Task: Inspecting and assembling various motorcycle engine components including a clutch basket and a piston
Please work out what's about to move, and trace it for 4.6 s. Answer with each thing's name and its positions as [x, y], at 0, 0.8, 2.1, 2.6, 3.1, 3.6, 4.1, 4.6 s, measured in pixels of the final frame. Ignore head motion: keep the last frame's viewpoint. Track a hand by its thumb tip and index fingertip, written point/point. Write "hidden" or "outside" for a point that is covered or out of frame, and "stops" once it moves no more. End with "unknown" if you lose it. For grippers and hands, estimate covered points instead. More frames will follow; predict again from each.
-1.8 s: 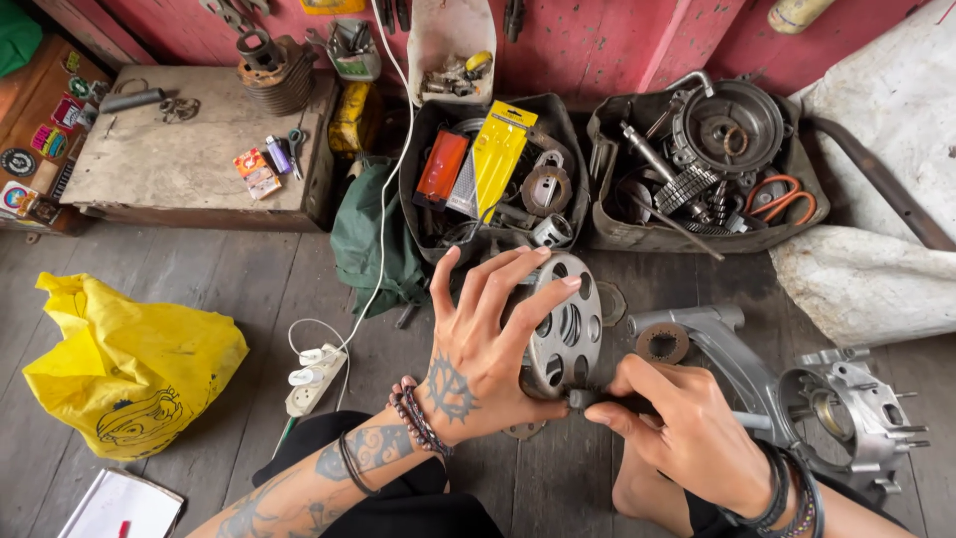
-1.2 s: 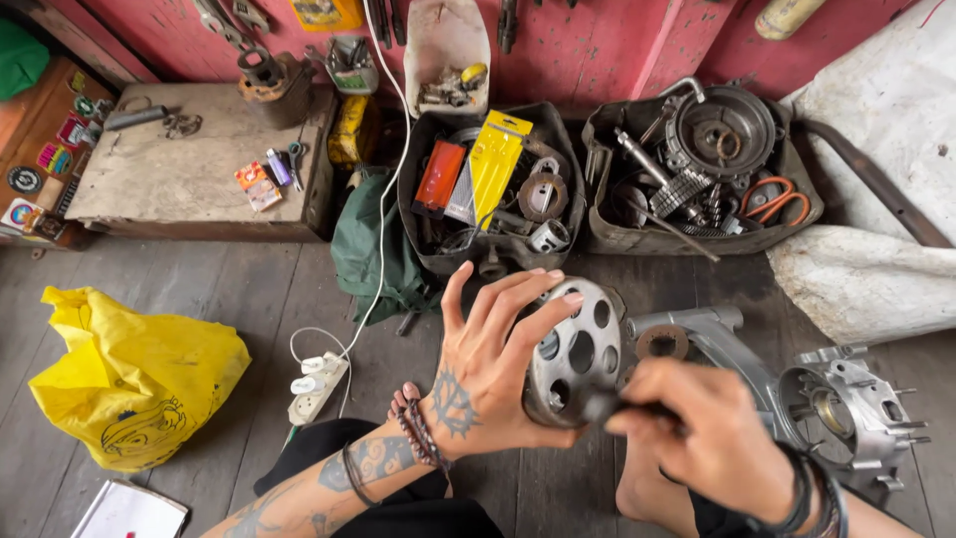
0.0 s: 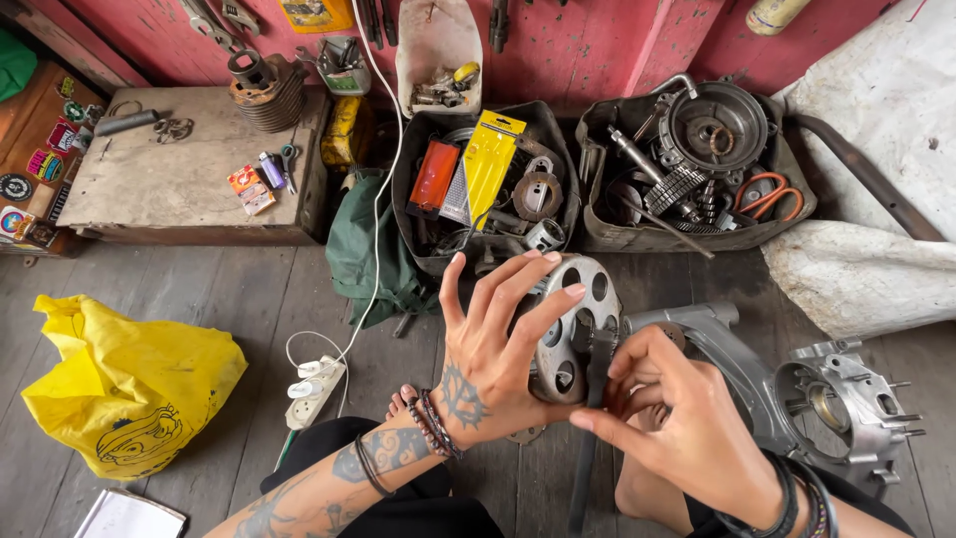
perforated metal clutch basket: [572, 329] [570, 334] [559, 322] [560, 321] [545, 316] [587, 338] [618, 328] [622, 328]
black-handled wire brush: [590, 426] [614, 366] [632, 405] [625, 408] [710, 342] [695, 329] [695, 298] [695, 300]
left hand: [609, 409]/[576, 289] [595, 429]/[574, 283] [582, 407]/[546, 272] [586, 408]/[552, 264] [571, 386]/[520, 251] [535, 298]/[597, 338] [526, 288]/[539, 272] [508, 264]/[503, 262]
right hand: [576, 415]/[617, 383] [622, 378]/[596, 378] [610, 410]/[599, 384] [611, 407]/[597, 382] [664, 360]/[671, 326] [641, 339]/[636, 303] [659, 286]/[645, 280] [666, 282]/[668, 322]

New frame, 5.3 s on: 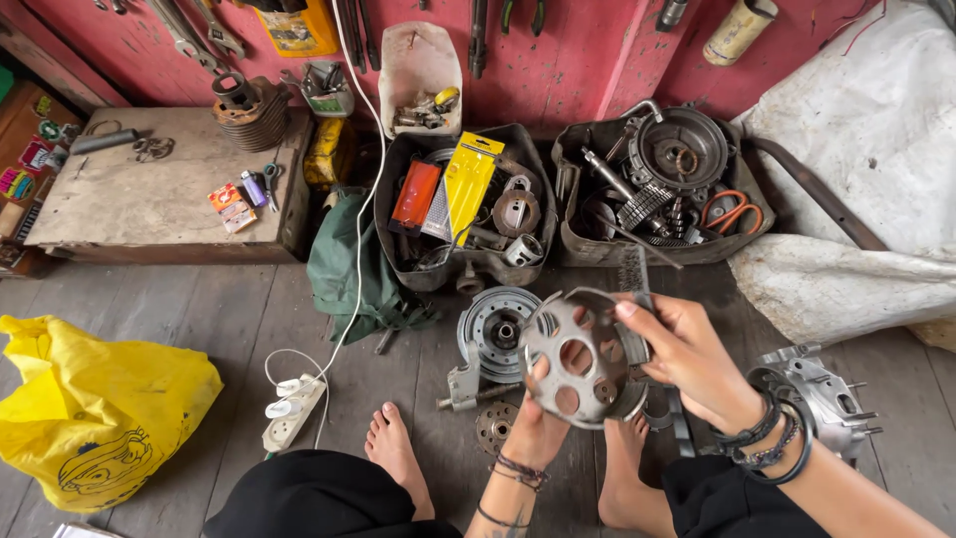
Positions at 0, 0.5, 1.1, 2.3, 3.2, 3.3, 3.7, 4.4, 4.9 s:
perforated metal clutch basket: [583, 357] [556, 386] [567, 390] [557, 391] [556, 394] [552, 392] [570, 396] [574, 395] [557, 384]
black-handled wire brush: [647, 318] [620, 339] [628, 355] [629, 364] [632, 369] [620, 369] [617, 372] [625, 379] [634, 348]
left hand: [532, 401]/[576, 337] [543, 445]/[532, 342] [605, 449]/[537, 326] [576, 441]/[545, 339] [546, 438]/[549, 357] [553, 439]/[542, 346] [586, 453]/[550, 335] [593, 456]/[548, 336] [568, 436]/[554, 364]
right hand: [618, 306]/[610, 314] [595, 330]/[604, 343] [595, 353]/[610, 346] [589, 361]/[608, 356] [595, 366]/[614, 362] [595, 372]/[617, 369] [594, 371]/[611, 364] [603, 378]/[626, 369] [603, 348]/[613, 340]

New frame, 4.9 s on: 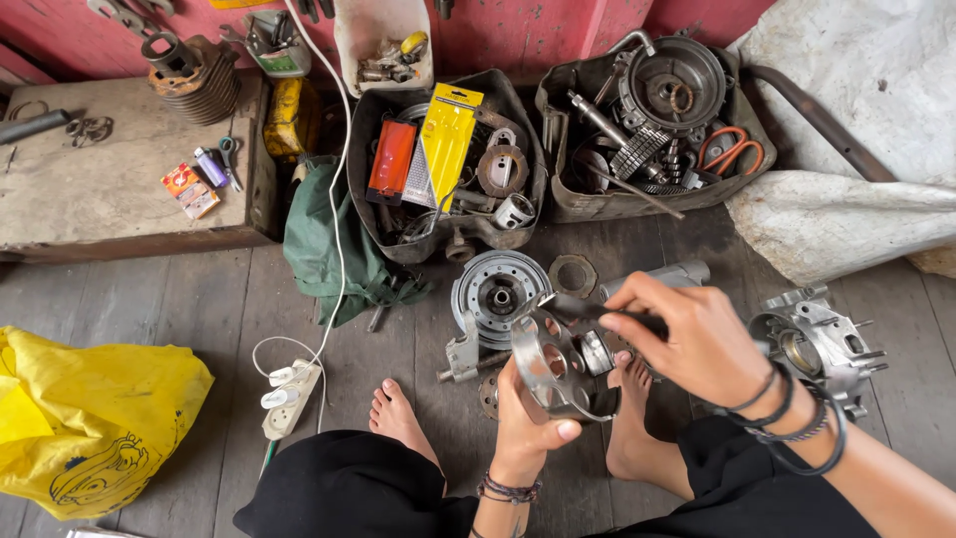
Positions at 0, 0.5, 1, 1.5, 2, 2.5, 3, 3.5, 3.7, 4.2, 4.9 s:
perforated metal clutch basket: [559, 365] [588, 372] [554, 363] [560, 372] [555, 375] [570, 379] [569, 374] [572, 376] [565, 375] [578, 376] [561, 372]
black-handled wire brush: [639, 321] [683, 325] [663, 306] [629, 355] [630, 355] [643, 345] [657, 337] [662, 343] [664, 347] [682, 308] [679, 340]
left hand: [574, 422]/[553, 341] [605, 422]/[574, 332] [550, 407]/[546, 336] [572, 424]/[538, 339] [576, 427]/[556, 369] [583, 432]/[555, 344] [577, 429]/[569, 343] [577, 424]/[572, 351] [568, 423]/[568, 355] [572, 408]/[574, 349] [552, 400]/[570, 359]
right hand: [606, 323]/[616, 313] [613, 329]/[634, 342] [625, 305]/[636, 300] [594, 352]/[620, 351] [595, 351]/[623, 348] [596, 336]/[627, 345] [618, 330]/[628, 342] [609, 336]/[637, 339] [613, 345]/[642, 344] [637, 330]/[630, 349] [601, 330]/[631, 352]

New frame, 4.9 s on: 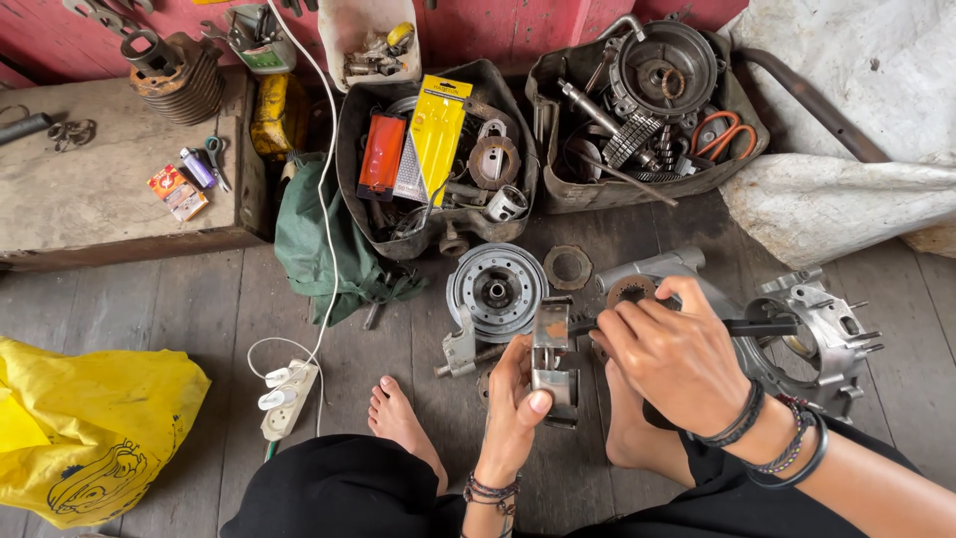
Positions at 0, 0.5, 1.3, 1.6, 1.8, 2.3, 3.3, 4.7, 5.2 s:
perforated metal clutch basket: [554, 362] [558, 359] [550, 349] [550, 352] [553, 352] [565, 366] [567, 372] [573, 375] [554, 367]
black-handled wire brush: [672, 326] [625, 347] [635, 312] [645, 294] [642, 306] [642, 299] [655, 315] [667, 309] [679, 293]
left hand: [545, 391]/[564, 349] [570, 408]/[558, 347] [551, 392]/[534, 327] [550, 396]/[532, 327] [550, 399]/[533, 328] [518, 392]/[550, 368] [536, 395]/[572, 358] [545, 395]/[581, 365] [514, 381]/[553, 342]
right hand: [594, 318]/[625, 339] [593, 341]/[620, 342] [591, 307]/[625, 306] [593, 303]/[622, 300] [595, 303]/[625, 300] [594, 314]/[609, 302] [587, 324]/[620, 327] [600, 320]/[633, 327] [640, 296]/[660, 289]

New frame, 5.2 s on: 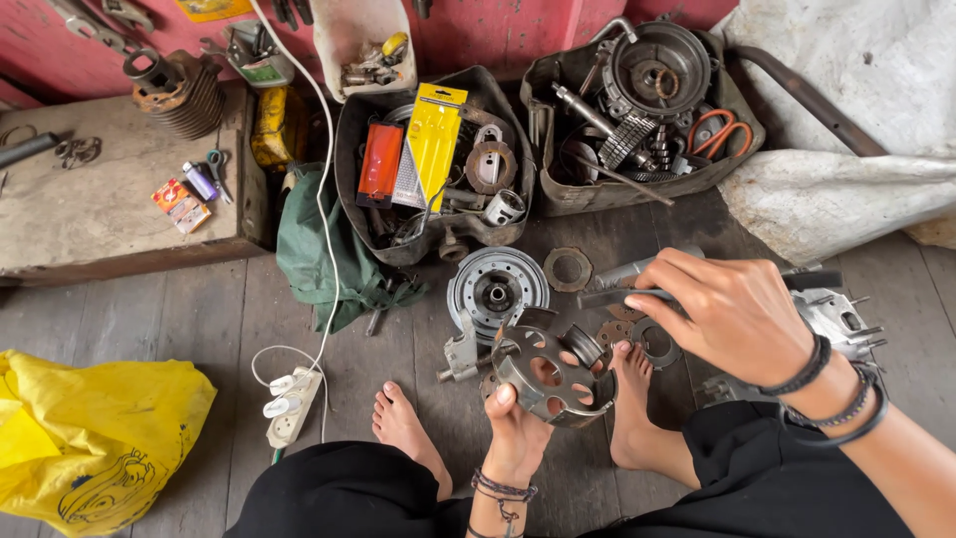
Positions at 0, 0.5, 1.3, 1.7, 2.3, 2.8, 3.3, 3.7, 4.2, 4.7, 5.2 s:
perforated metal clutch basket: [553, 369] [557, 367] [561, 372] [561, 373] [570, 390] [569, 387] [565, 381] [567, 389] [565, 385] [549, 391] [542, 378]
black-handled wire brush: [672, 291] [653, 308] [646, 317] [660, 314] [643, 336] [648, 341] [694, 340] [659, 359] [660, 319] [638, 321] [631, 328]
left hand: [512, 383]/[551, 344] [503, 373]/[563, 348] [514, 387]/[555, 344] [518, 384]/[554, 347] [534, 415]/[567, 365] [543, 419]/[563, 353] [574, 433]/[557, 348] [586, 455]/[573, 372] [572, 444]/[578, 376] [496, 424]/[532, 361] [494, 402]/[543, 371]
right hand: [634, 296]/[654, 288] [583, 309]/[614, 307] [591, 322]/[620, 317] [604, 321]/[633, 313] [579, 343]/[606, 337] [585, 344]/[616, 339] [613, 336]/[645, 328] [595, 354]/[623, 351] [583, 321]/[618, 328] [582, 350]/[612, 330] [581, 331]/[635, 342]

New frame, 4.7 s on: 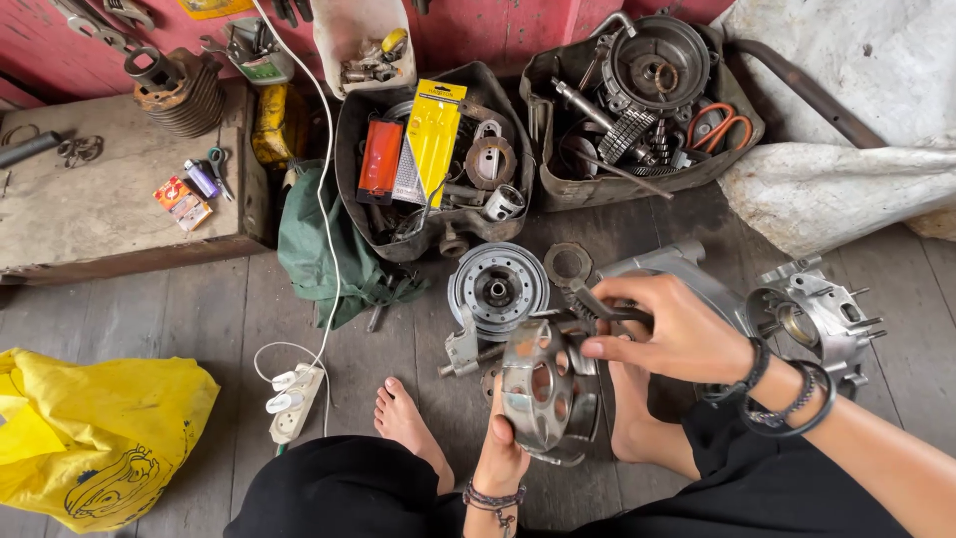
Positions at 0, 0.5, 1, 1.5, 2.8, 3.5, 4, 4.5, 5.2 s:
perforated metal clutch basket: [550, 389] [543, 376] [532, 379] [523, 395] [543, 395] [536, 394] [543, 395] stops
black-handled wire brush: [639, 318] [632, 325] [624, 336] [644, 359] [653, 388] [658, 390] [647, 319] [647, 315] [661, 336]
left hand: [497, 422]/[533, 359] [495, 400]/[544, 370] [512, 461]/[509, 333] [557, 477]/[506, 322] [584, 464]/[511, 326] [582, 466]/[506, 332] [536, 466]/[552, 330] [534, 471]/[556, 332] [545, 471]/[548, 328]
right hand: [582, 347]/[613, 327] [582, 329]/[637, 339] [578, 340]/[569, 347] [599, 372]/[616, 361] [631, 389]/[597, 374] [614, 398]/[608, 387] [618, 369]/[594, 373] [616, 376]/[589, 378] [620, 376]/[598, 376]

